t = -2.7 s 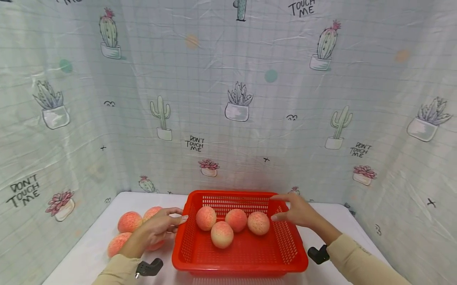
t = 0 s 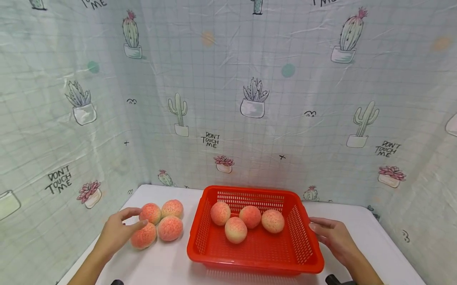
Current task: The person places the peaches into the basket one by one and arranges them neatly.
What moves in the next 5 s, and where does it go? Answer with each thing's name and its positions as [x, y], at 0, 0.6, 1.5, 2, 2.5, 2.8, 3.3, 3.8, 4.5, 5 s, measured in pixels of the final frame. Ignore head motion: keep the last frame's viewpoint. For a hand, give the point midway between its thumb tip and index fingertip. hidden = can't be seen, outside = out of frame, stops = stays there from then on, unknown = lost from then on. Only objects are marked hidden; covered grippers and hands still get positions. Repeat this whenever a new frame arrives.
pink-yellow peach: [144, 235] [144, 235] [146, 228] [162, 218] [192, 210] [206, 207] [220, 208] [229, 209] [245, 212] [257, 218]
left hand: [144, 216] [144, 230] [146, 224] [164, 215] [194, 207] [209, 204] [224, 206] [233, 207] [249, 212] [263, 221]

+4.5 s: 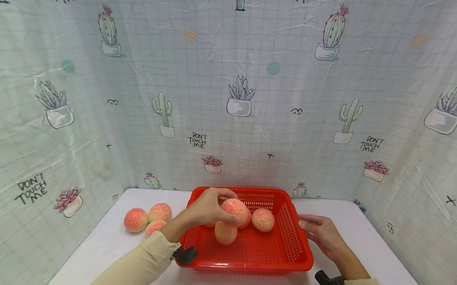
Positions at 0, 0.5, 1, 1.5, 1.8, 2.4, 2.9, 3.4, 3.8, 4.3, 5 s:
pink-yellow peach: [233, 213] [247, 219] [252, 229] stops
left hand: [238, 212] [252, 221] [256, 229] [257, 234] [256, 232] [257, 232] [257, 233] [258, 233] [245, 215] [180, 197] [135, 213]

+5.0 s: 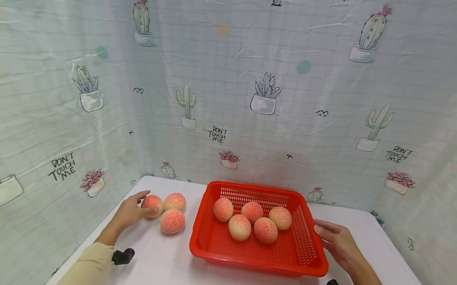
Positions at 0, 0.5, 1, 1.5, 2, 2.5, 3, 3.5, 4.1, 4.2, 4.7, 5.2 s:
pink-yellow peach: [151, 207] [151, 207] [149, 201] [161, 197] [180, 197] [197, 199] [215, 208] [223, 222] [222, 236] [222, 237] [221, 240] [221, 241]
left hand: [151, 201] [151, 203] [150, 198] [163, 194] [180, 195] [198, 198] [218, 206] [226, 223] [224, 236] [224, 239] [223, 244] [223, 246]

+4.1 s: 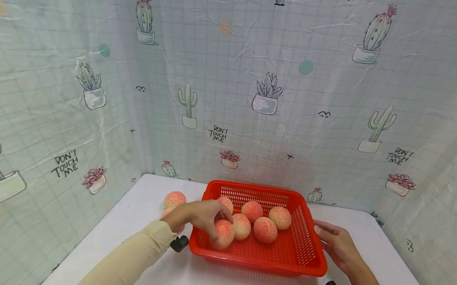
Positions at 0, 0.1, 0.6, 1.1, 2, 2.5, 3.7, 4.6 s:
left hand: [224, 235] [224, 237] [222, 243] [222, 244] [224, 238] [187, 204] [174, 214] [176, 210]

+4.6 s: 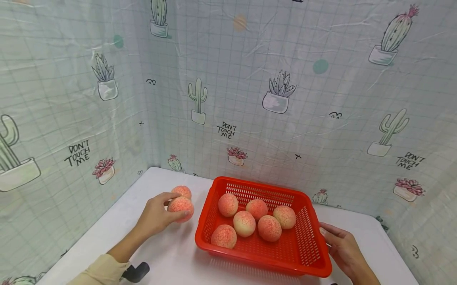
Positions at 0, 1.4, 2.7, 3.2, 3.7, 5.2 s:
pink-yellow peach: [181, 209] [198, 205] [229, 213] [242, 221] [250, 228] [254, 242]
left hand: [182, 205] [201, 201] [236, 210] [248, 219] [256, 227] [259, 247]

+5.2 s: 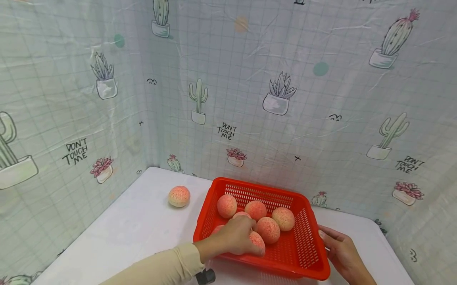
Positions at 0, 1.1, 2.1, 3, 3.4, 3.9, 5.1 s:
left hand: [258, 249] [252, 231] [200, 193] [177, 188] [180, 189] [179, 192] [186, 190]

